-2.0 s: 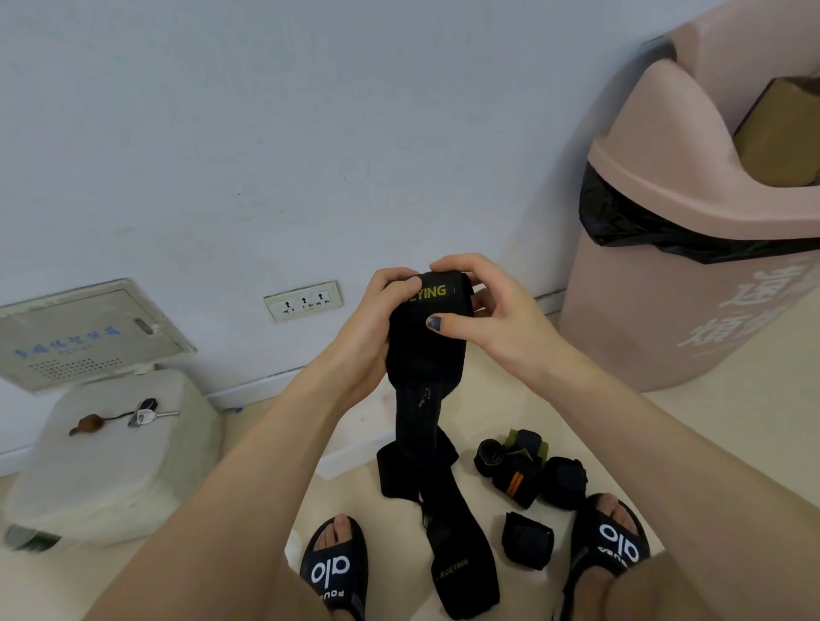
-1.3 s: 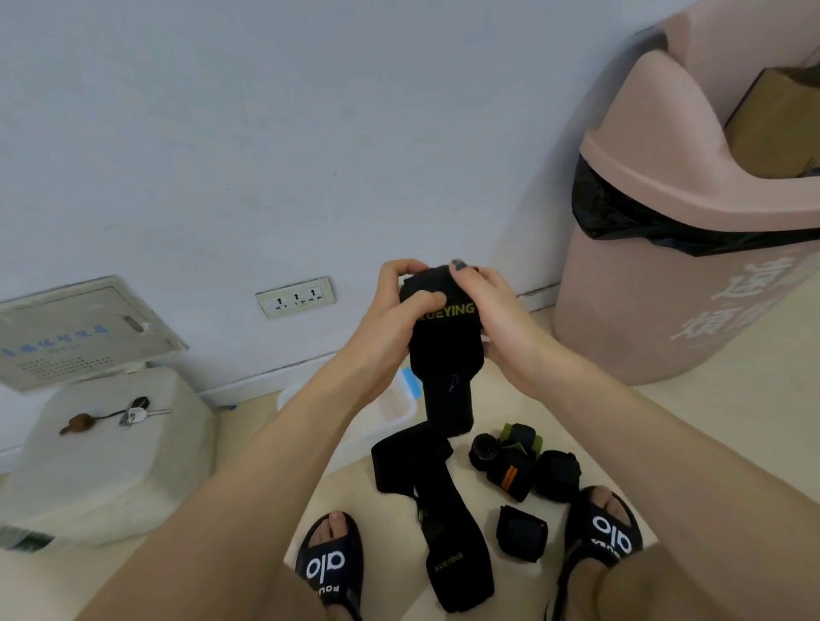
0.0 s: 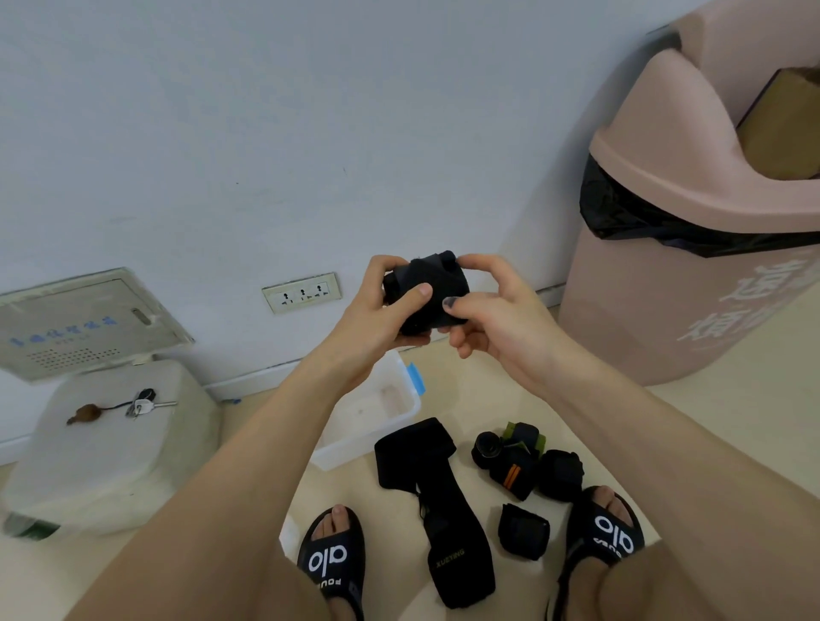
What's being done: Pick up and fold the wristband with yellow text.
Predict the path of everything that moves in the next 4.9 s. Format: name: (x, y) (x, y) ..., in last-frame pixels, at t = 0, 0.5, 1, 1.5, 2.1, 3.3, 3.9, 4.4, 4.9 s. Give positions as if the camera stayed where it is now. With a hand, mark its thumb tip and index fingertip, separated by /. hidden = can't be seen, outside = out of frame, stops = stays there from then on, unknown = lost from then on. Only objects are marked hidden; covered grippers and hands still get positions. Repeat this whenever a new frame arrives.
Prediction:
black wristband with yellow text: (427, 291) (446, 334) (459, 449) (541, 502) (562, 520) (572, 527) stops
black wristband with yellow text: (441, 506) (441, 506) (441, 506) (441, 506) (441, 497) (402, 510) (404, 482) (429, 479) (415, 485)
left hand: (428, 285)/(418, 274) (446, 319)/(430, 324) (446, 421)/(436, 431) (498, 485)/(480, 478) (471, 581)/(458, 530) (397, 471)/(387, 480) (383, 444)/(379, 442) (389, 434)/(393, 395) (409, 424)/(432, 423)
right hand: (450, 307)/(452, 266) (465, 301)/(458, 308) (468, 492)/(473, 423) (544, 531)/(547, 483) (576, 543)/(575, 506) (463, 535)/(455, 506) (434, 505)/(446, 462) (441, 459)/(446, 467) (438, 392)/(438, 419)

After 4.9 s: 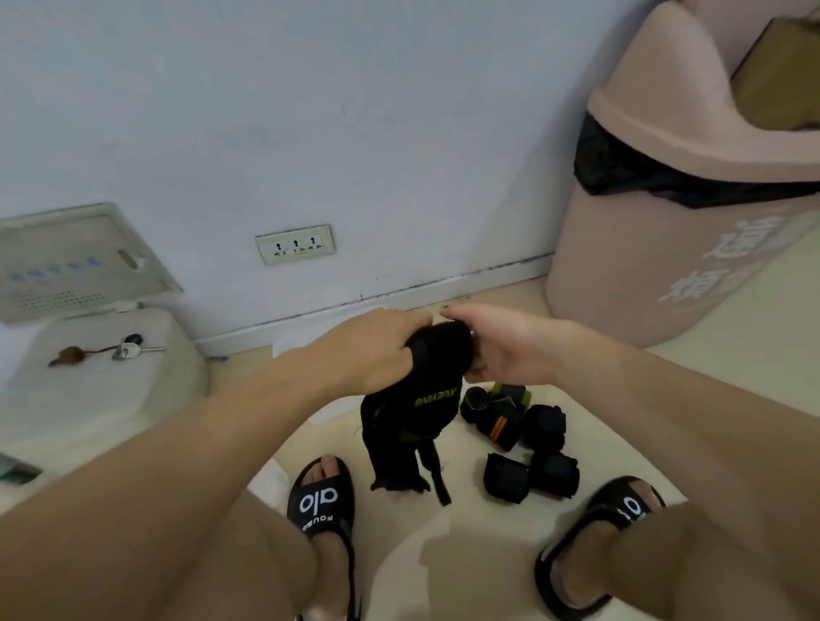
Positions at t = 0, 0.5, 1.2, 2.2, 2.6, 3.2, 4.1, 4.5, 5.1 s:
black wristband with yellow text: (415, 399) (419, 310) (391, 304) (498, 323) (439, 344) (468, 326) (470, 314) (465, 301) (461, 296)
left hand: (410, 344)/(432, 343) (383, 296)/(403, 302) (343, 296)/(364, 304) (359, 316)/(389, 294) (370, 289)/(400, 258) (395, 258)/(399, 317) (390, 248)/(418, 246) (399, 245)/(425, 232) (414, 241)/(423, 226)
right hand: (438, 317)/(437, 343) (434, 345)/(409, 332) (438, 339)/(438, 336) (444, 291)/(428, 290) (413, 341)/(405, 348) (438, 266)/(422, 274) (434, 270)/(420, 282) (430, 264)/(416, 275) (431, 263)/(415, 269)

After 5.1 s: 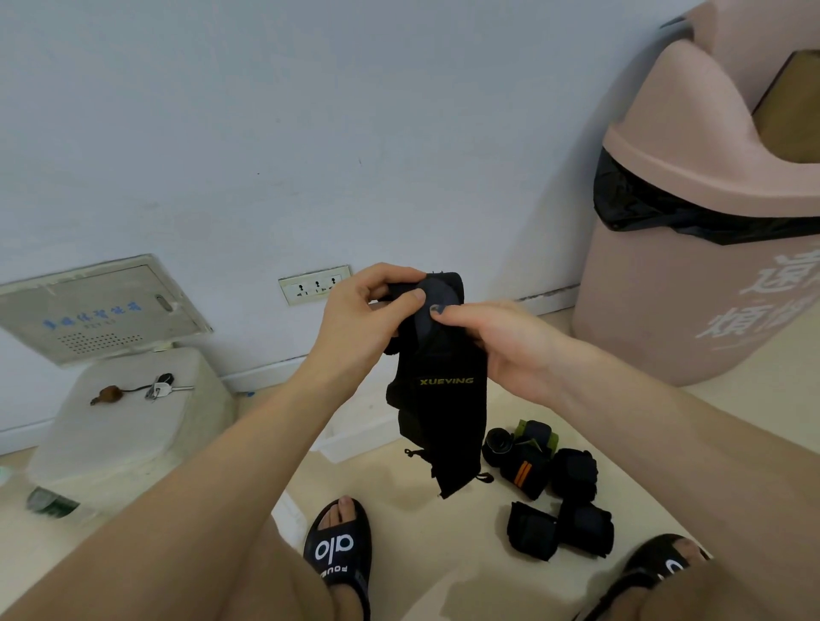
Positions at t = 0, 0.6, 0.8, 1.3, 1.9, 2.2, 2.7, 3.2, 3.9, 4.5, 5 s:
black wristband with yellow text: (439, 378) (426, 363) (426, 359) (420, 362) (427, 375) (403, 342) (424, 406) (408, 327) (427, 343) (448, 377) (460, 374)
left hand: (417, 294)/(425, 280) (401, 288)/(407, 270) (403, 284)/(409, 268) (393, 272)/(392, 262) (384, 268)/(392, 258) (366, 263)/(373, 256) (358, 266)/(365, 265) (366, 257)/(376, 265) (400, 294)/(394, 267) (425, 303)/(431, 285) (436, 315)/(440, 282)
right hand: (435, 316)/(420, 320) (438, 312)/(439, 341) (435, 307)/(441, 336) (421, 327)/(434, 308) (426, 316)/(450, 320) (404, 351)/(396, 347) (397, 332)/(415, 364) (421, 366)/(421, 360) (429, 351)/(427, 341) (446, 321)/(430, 327) (459, 326)/(439, 328)

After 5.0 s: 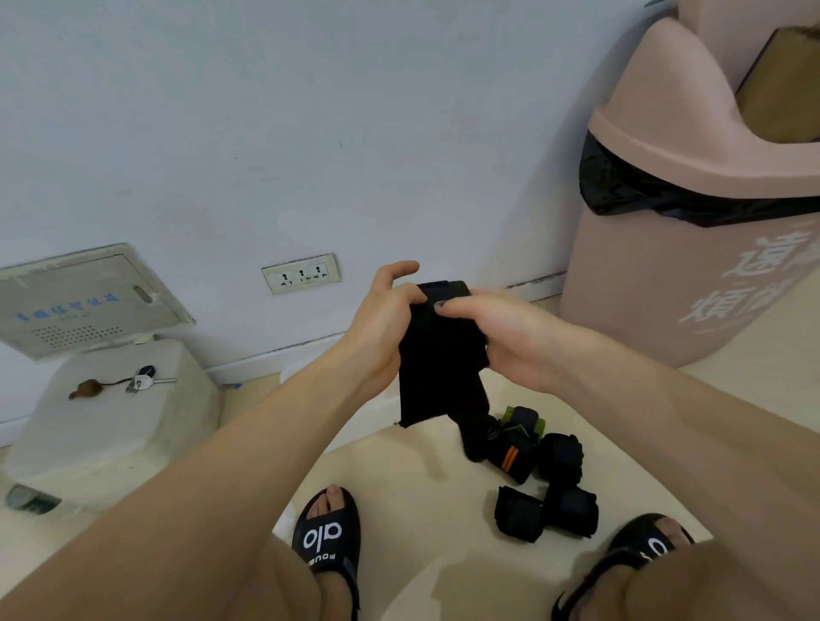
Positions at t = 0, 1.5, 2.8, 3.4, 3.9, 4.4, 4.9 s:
left hand: (417, 299)/(422, 266) (453, 323)/(439, 288) (447, 302)/(432, 294) (447, 296)/(442, 302) (440, 294)/(436, 310) (429, 277)/(428, 270) (419, 278)/(426, 261)
right hand: (441, 309)/(421, 312) (460, 310)/(460, 288) (454, 288)/(457, 263) (456, 285)/(452, 269) (450, 284)/(447, 269) (460, 265)/(456, 270) (461, 260)/(447, 260)

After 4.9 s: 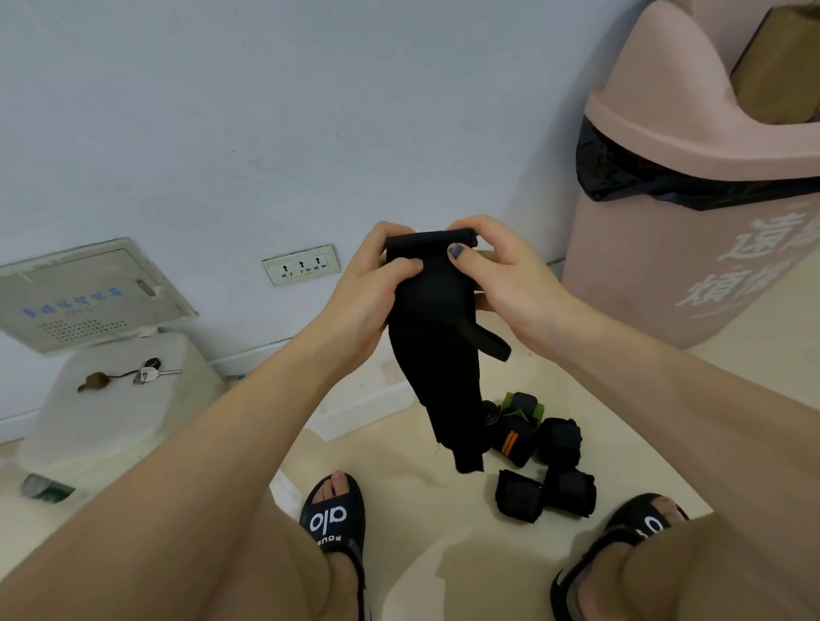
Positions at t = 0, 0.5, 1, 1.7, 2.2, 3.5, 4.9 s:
black wristband with yellow text: (436, 339) (439, 352) (467, 334) (476, 332) (456, 337) (439, 343) (458, 335)
left hand: (415, 264)/(422, 248) (425, 268)/(420, 253) (421, 267)/(412, 266) (425, 269)/(415, 273) (421, 267)/(416, 267) (421, 272)/(427, 252) (425, 251)/(423, 243)
right hand: (456, 246)/(443, 246) (451, 245)/(435, 247) (468, 240)/(454, 229) (471, 227)/(465, 232) (469, 237)/(463, 236) (445, 270)/(440, 242) (443, 263)/(438, 249)

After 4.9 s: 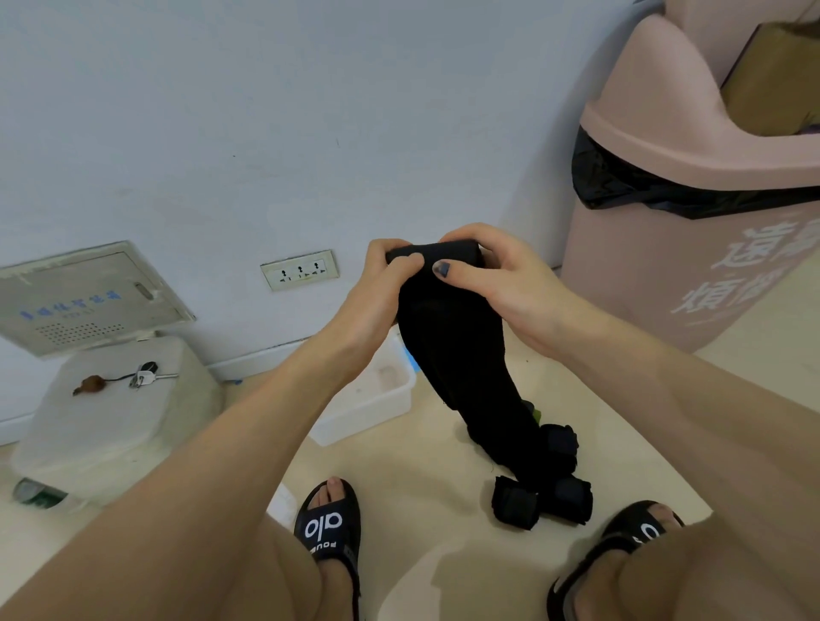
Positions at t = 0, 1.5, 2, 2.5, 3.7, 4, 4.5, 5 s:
black wristband with yellow text: (455, 339) (442, 348) (427, 369) (416, 353) (427, 351) (420, 351) stops
left hand: (422, 255)/(421, 248) (445, 279)/(460, 279) (468, 312)/(462, 289) (459, 310)/(443, 285) (409, 267)/(421, 244) (407, 267)/(414, 236) (416, 272)/(422, 228) (406, 259)/(410, 252)
right hand: (440, 267)/(435, 254) (456, 281)/(477, 261) (455, 303)/(467, 275) (449, 306)/(441, 284) (435, 248)/(426, 254) (436, 256)/(426, 251) (436, 268)/(431, 249) (441, 281)/(430, 252)

